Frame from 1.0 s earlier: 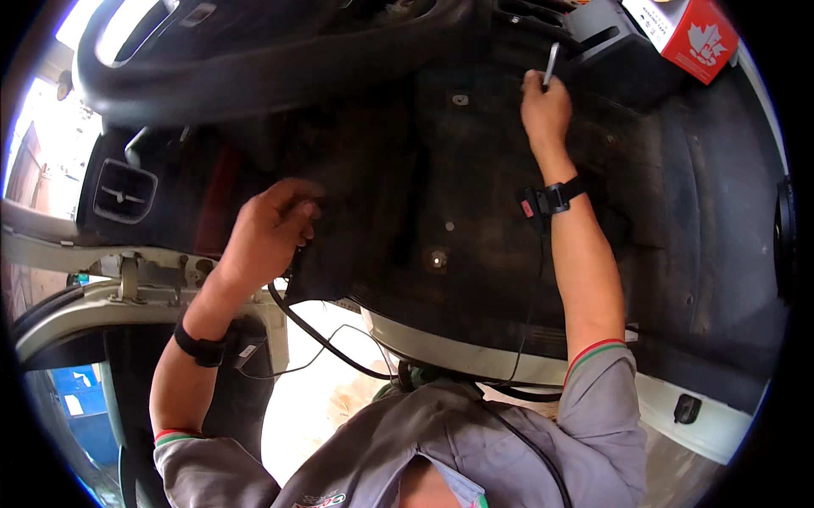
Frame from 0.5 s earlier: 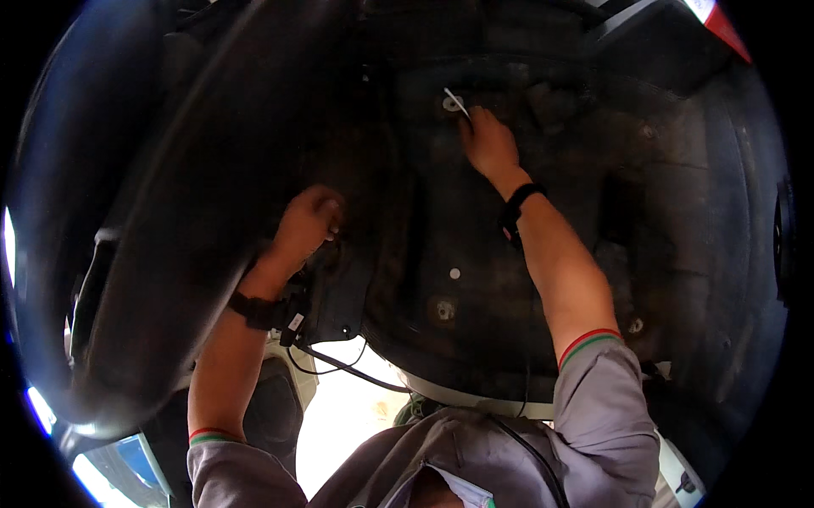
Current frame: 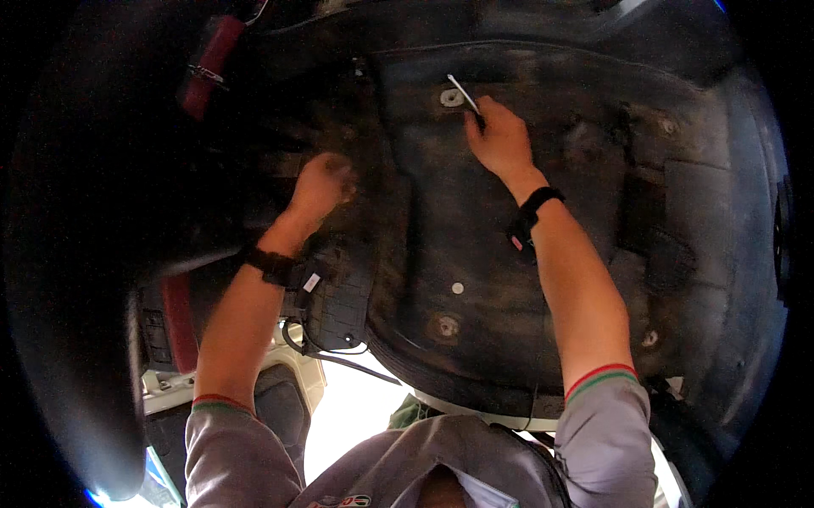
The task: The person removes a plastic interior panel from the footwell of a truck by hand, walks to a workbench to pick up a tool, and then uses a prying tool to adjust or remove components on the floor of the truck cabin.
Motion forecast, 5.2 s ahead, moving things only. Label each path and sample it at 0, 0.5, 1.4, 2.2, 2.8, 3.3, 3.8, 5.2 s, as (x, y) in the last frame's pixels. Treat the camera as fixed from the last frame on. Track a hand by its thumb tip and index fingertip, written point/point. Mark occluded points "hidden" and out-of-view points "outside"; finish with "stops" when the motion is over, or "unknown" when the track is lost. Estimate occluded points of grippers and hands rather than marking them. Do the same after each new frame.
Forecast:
metal pry tool with black handle: (468, 100) (485, 96) (524, 112) (517, 111) (516, 108) (495, 114) hidden (629, 167)
small black plastic bracket: (588, 140) hidden hidden hidden hidden hidden hidden (634, 143)
left hand: (346, 167)/(348, 163) (345, 103)/(339, 99) (351, 90)/(348, 78) (347, 84)/(346, 74) (352, 81)/(350, 73) (351, 88)/(345, 82) (341, 298)/(343, 285) (329, 430)/(328, 417)
right hand: (470, 115)/(479, 112) (483, 101)/(490, 95) (505, 127)/(513, 113) (498, 126)/(505, 115) (499, 123)/(503, 110) (487, 113)/(491, 108) (455, 87)/(469, 81) (596, 164)/(604, 185)

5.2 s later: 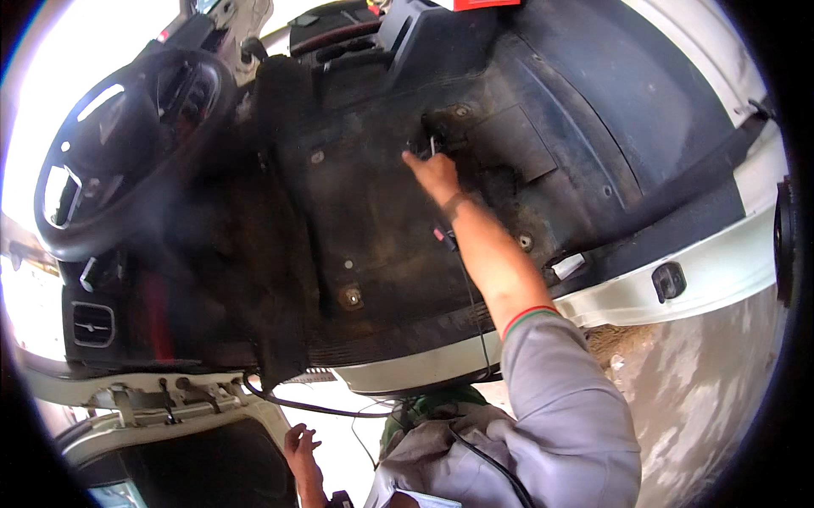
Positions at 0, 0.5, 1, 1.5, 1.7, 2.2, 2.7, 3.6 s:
metal pry tool with black handle: (432, 149) (498, 149) (540, 217) (573, 329) (574, 347) (561, 373) (542, 357) (492, 350)
ribbed dark plastic trim panel: (282, 333) (282, 333) (282, 333) (282, 333) (282, 333) (284, 338) (275, 333) (309, 370)
small black plastic bracket: (429, 135) (471, 158) (522, 189) (519, 208) stops
left hand: (305, 431)/(303, 424) (293, 453)/(293, 447) (286, 415)/(286, 406) (292, 378)/(304, 385) (298, 368)/(310, 374) (301, 356)/(308, 354) (292, 355)/(298, 354) (285, 414)/(286, 398)
right hand: (406, 156)/(427, 169) (483, 158)/(488, 165) (558, 204)/(555, 216) (566, 318)/(561, 305) (568, 335)/(563, 325) (562, 339)/(557, 354) (533, 331)/(530, 340) (484, 323)/(476, 328)

